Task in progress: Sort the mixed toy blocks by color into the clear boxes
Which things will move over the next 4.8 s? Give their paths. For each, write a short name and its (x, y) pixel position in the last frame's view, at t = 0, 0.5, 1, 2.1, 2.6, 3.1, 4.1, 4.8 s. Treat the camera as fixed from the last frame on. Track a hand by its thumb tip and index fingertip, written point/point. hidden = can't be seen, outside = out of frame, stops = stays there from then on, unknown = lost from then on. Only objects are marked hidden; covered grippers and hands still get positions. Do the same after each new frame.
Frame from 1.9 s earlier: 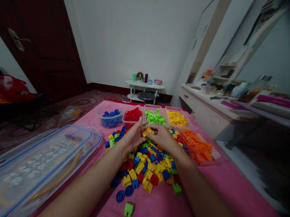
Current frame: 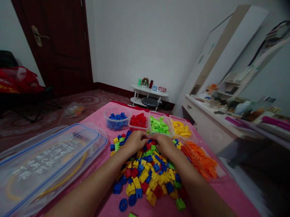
handful of red blocks: hidden hidden (141, 134) (142, 138) (146, 140) (143, 122) hidden hidden
pile of mixed toy blocks: (147, 169) (147, 169) (147, 169) (147, 169) (147, 169) (147, 169) (159, 162) (162, 163)
left hand: (148, 141)/(150, 140) (148, 144)/(147, 142) (144, 130)/(146, 131) (148, 131)/(150, 132) (151, 131)/(154, 133) (151, 114)/(151, 115) (134, 132)/(140, 134) (138, 139)/(136, 138)
right hand: (157, 143)/(150, 140) (158, 143)/(155, 139) (155, 145)/(150, 141) (160, 143)/(155, 140) (159, 131)/(157, 126) (164, 130)/(161, 127) (129, 164)/(128, 165) (127, 172)/(128, 172)

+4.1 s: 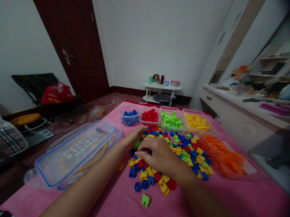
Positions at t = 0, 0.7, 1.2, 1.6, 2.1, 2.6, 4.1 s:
pile of mixed toy blocks: (170, 154) (175, 156) (165, 159) (165, 159) (165, 160) (162, 163) (165, 160)
left hand: (145, 126)/(150, 128) (148, 133)/(148, 132) (149, 128)/(148, 130) (147, 129)/(147, 129) stops
right hand: (140, 152)/(139, 153) (139, 160)/(140, 160) (194, 145)/(192, 138) (219, 150)/(215, 141) (189, 137)/(191, 134) (170, 138)/(167, 136) (172, 118)/(174, 110)

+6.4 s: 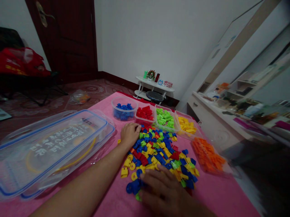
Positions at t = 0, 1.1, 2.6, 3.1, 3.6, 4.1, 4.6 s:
handful of red blocks: hidden hidden hidden (157, 137) (151, 118) hidden hidden
left hand: (140, 126)/(140, 128) (139, 124)/(140, 126) (152, 135)/(153, 135) (156, 127)/(161, 132) (154, 115)/(155, 113) (155, 117)/(158, 115) (149, 133)/(152, 132)
right hand: (151, 207)/(144, 190) (143, 150)/(141, 147) (164, 146)/(160, 145) (163, 133)/(161, 127) (176, 126)/(174, 123) (177, 129)/(173, 127) (174, 139)/(169, 134)

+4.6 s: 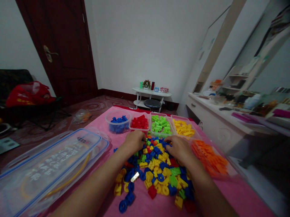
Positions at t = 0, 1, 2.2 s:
right hand: (169, 145)/(164, 140) (162, 151)/(157, 144) (158, 134)/(158, 128)

